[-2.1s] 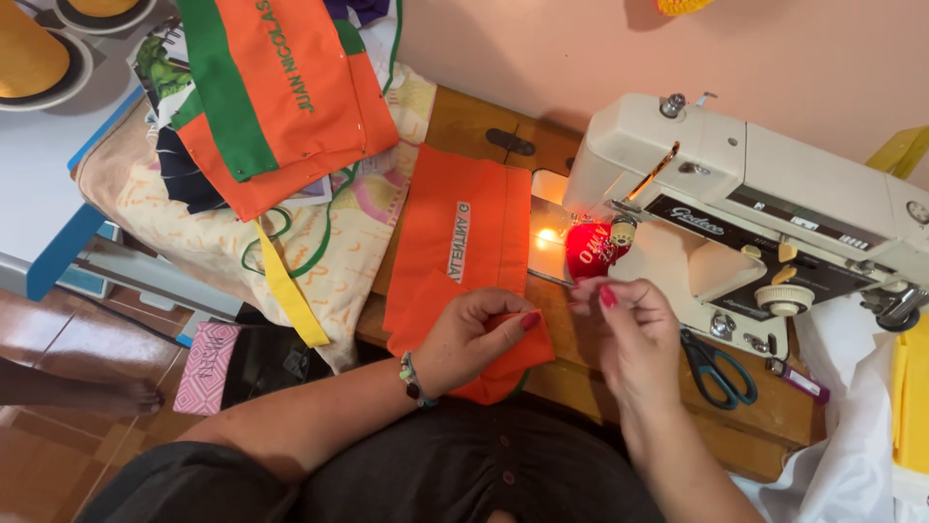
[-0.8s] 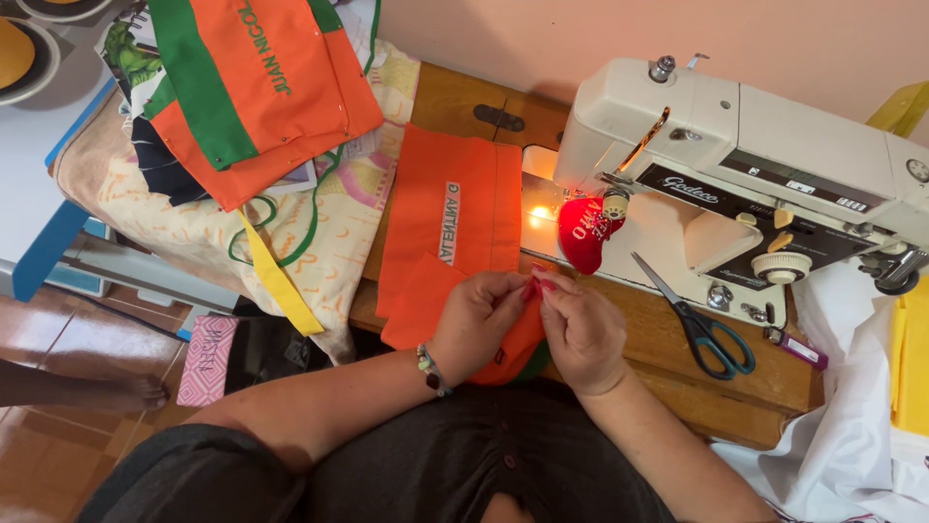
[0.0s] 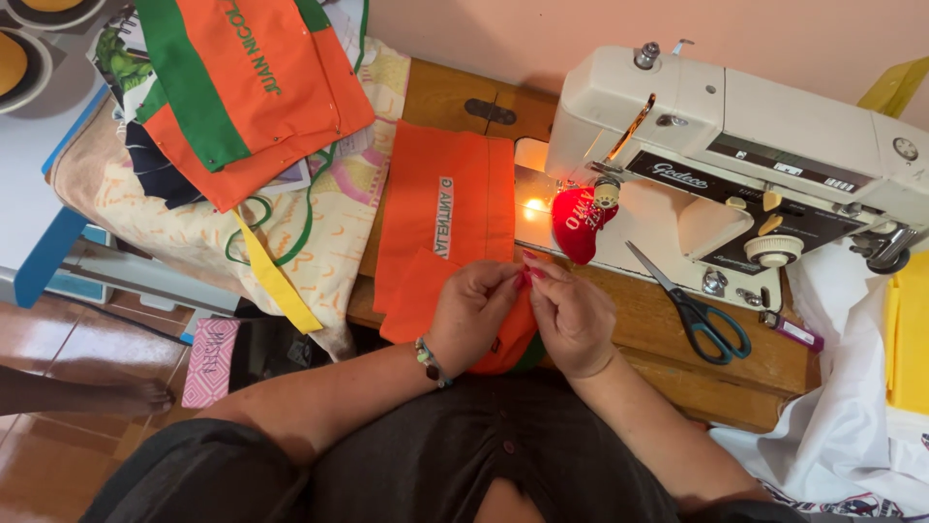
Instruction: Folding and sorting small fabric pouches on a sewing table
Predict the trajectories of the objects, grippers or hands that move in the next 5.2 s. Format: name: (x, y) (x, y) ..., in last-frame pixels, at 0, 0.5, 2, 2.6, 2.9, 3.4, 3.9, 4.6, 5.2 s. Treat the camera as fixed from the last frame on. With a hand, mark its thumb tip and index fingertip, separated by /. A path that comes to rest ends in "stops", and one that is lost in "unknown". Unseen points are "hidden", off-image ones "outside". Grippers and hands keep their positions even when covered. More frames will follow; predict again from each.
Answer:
orange and green DAVID fabric pouch: (508, 338) (517, 338) (526, 339) (514, 338) (517, 336) (514, 342) (535, 327) (512, 326) (507, 317)
left hand: (524, 279)/(531, 275) (528, 289)/(542, 279) (522, 290)/(542, 285) (517, 291)/(533, 287) (513, 292)/(530, 282) (524, 292)/(545, 285) (519, 290)/(519, 246) (503, 290)/(506, 270) (489, 278)/(490, 273)
right hand: (531, 276)/(529, 275) (538, 279)/(542, 281) (560, 282)/(564, 265) (557, 281)/(559, 266) (560, 276)/(563, 261) (559, 284)/(555, 252) (612, 271)/(609, 270) (610, 272)/(611, 273) (604, 228)/(609, 217)

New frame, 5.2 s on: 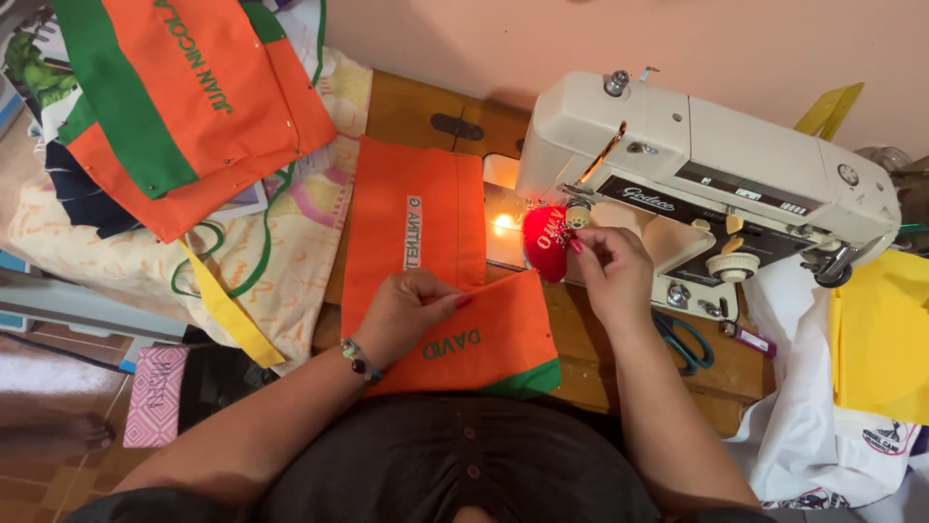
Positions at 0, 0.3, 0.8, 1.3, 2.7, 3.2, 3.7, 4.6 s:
orange and green DAVID fabric pouch: (482, 341) (480, 338) (477, 340) (477, 340) (466, 369) (474, 384) (482, 386) (499, 351)
left hand: (462, 303)/(463, 297) (462, 300)/(463, 295) (463, 299)/(463, 294) (464, 297)/(464, 294) (472, 319)/(475, 319) (477, 343)/(494, 343) (489, 343)/(503, 349) (458, 305)/(463, 292)
right hand: (574, 247)/(580, 236) (569, 239)/(577, 236) (567, 240)/(570, 237) (568, 239)/(565, 233) (503, 317)/(498, 316) (512, 337)/(521, 331) (514, 341)/(518, 333) (550, 311)/(552, 301)

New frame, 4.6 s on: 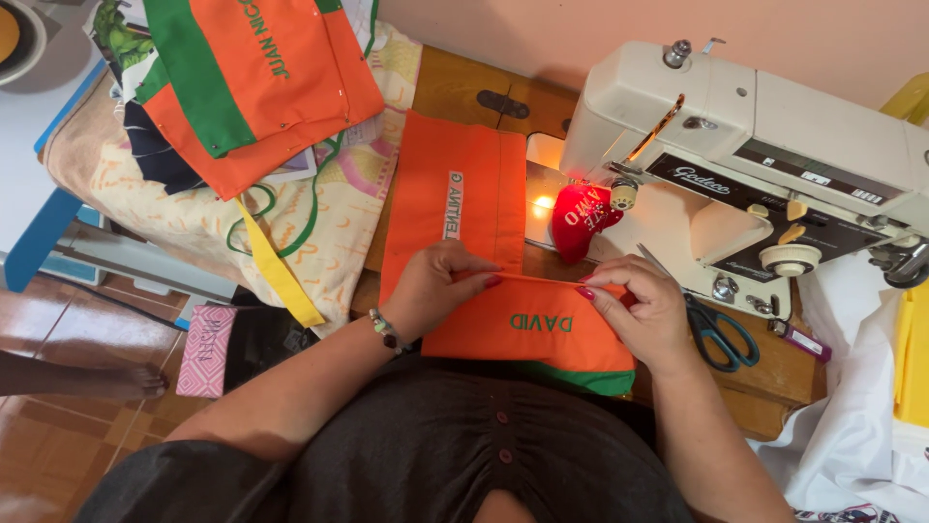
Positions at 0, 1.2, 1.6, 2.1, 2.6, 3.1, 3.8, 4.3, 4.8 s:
orange and green DAVID fabric pouch: (530, 327) (530, 329) (528, 330) (526, 327) (525, 331) (523, 331) (510, 333) stops
red heart pincushion: (582, 218) (574, 216) (570, 214) stops
left hand: (492, 279)/(498, 267) (488, 281)/(495, 275) (492, 284)/(497, 277) (491, 281)/(496, 274) (491, 279)/(496, 271) (491, 279)/(496, 271) (491, 287)/(498, 287) (486, 286)/(487, 294) (485, 284)/(485, 295)
right hand: (584, 290)/(588, 280) (587, 226)/(587, 217) (590, 224)/(594, 218) (575, 223)/(576, 209) (573, 224)/(578, 217) (576, 225)/(580, 221) (536, 285)/(536, 284) (531, 302)/(532, 300) (531, 298)/(533, 297)

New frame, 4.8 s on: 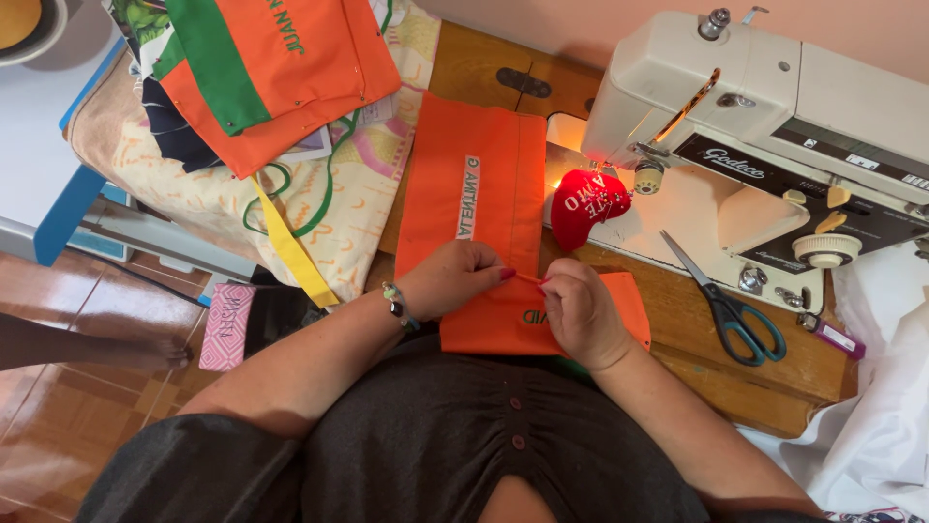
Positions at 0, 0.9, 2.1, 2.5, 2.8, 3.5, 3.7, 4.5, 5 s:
orange and green DAVID fabric pouch: (525, 320) (525, 319) (539, 327) (548, 326) (543, 327) (540, 325) (535, 326) (538, 337) (537, 347)
left hand: (500, 269)/(500, 281) (510, 280)/(522, 281) (531, 283)/(543, 269) (536, 276)/(551, 256) (535, 265)/(545, 253) (533, 261)/(541, 263) (530, 259)/(537, 257) (538, 281)/(536, 284) (541, 301)/(541, 297)
right hand: (546, 285)/(548, 284) (546, 290)/(546, 288) (559, 286)/(564, 262) (569, 283)/(567, 279) (576, 280)/(571, 273) (560, 271)/(560, 262) (557, 273)/(559, 265) (545, 290)/(550, 284) (534, 311)/(548, 299)

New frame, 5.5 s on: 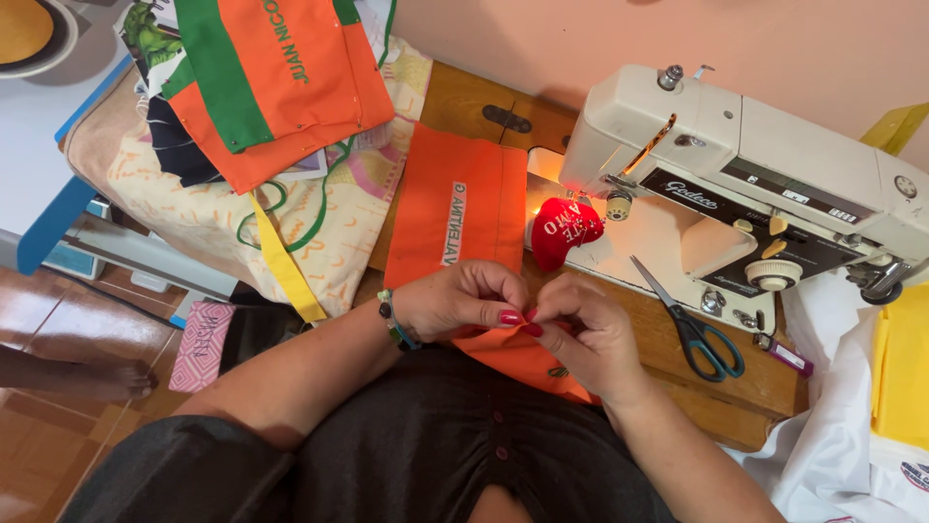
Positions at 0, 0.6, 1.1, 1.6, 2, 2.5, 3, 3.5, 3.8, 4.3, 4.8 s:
orange and green DAVID fabric pouch: (523, 359) (524, 362) (524, 362) (555, 352) (536, 350) (510, 322) (465, 345) (476, 307) (485, 327) (483, 338) (482, 335)
left hand: (524, 320)/(523, 316) (526, 335)/(526, 330) (524, 332)/(526, 324) (544, 303)/(556, 268) (536, 290)/(543, 288) (497, 238)/(504, 238) (522, 381)/(530, 363) (500, 223)/(502, 215) (517, 263)/(523, 256) (521, 284)/(525, 282) (523, 281)/(525, 276)
right hand: (524, 326)/(531, 317) (520, 336)/(526, 324) (517, 338)/(528, 325) (560, 292)/(572, 289) (545, 299)/(554, 288) (531, 302)/(545, 289) (546, 371)/(524, 340) (587, 239)/(596, 233) (597, 236)/(602, 232) (586, 240)/(590, 233) (608, 252)/(605, 253)

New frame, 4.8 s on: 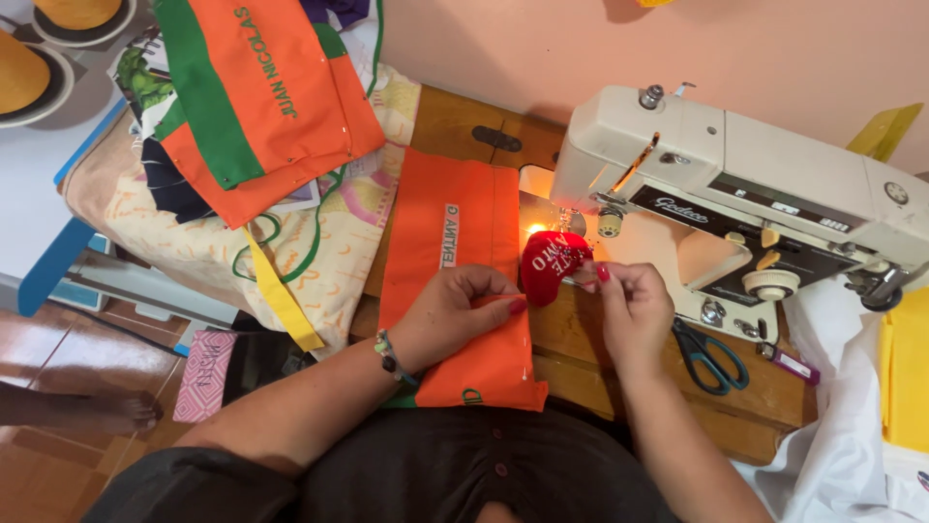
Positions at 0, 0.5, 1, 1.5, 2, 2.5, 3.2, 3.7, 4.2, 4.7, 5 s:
orange and green DAVID fabric pouch: (479, 360) (485, 373) (489, 372) (498, 366) (511, 366) (503, 368) (508, 370) (507, 374) (511, 376) (508, 364) (510, 353)
left hand: (518, 305)/(520, 298) (520, 311)/(524, 299) (514, 300)/(519, 293) (512, 287)/(519, 289) (521, 297)/(530, 287) (523, 301)/(529, 296) (515, 303)/(532, 300) (517, 311)/(534, 306) (527, 317)/(536, 298) (521, 313)/(531, 282) (511, 301)/(519, 262)
right hand: (603, 270)/(600, 271) (549, 300)/(549, 300) (541, 299)/(547, 303) (529, 295)/(529, 298) (536, 289)/(533, 291) (552, 287)/(558, 284) (546, 298)/(555, 272) (547, 303)/(551, 284) (544, 306)/(546, 281) (561, 302)/(560, 293) (585, 300)/(585, 298)

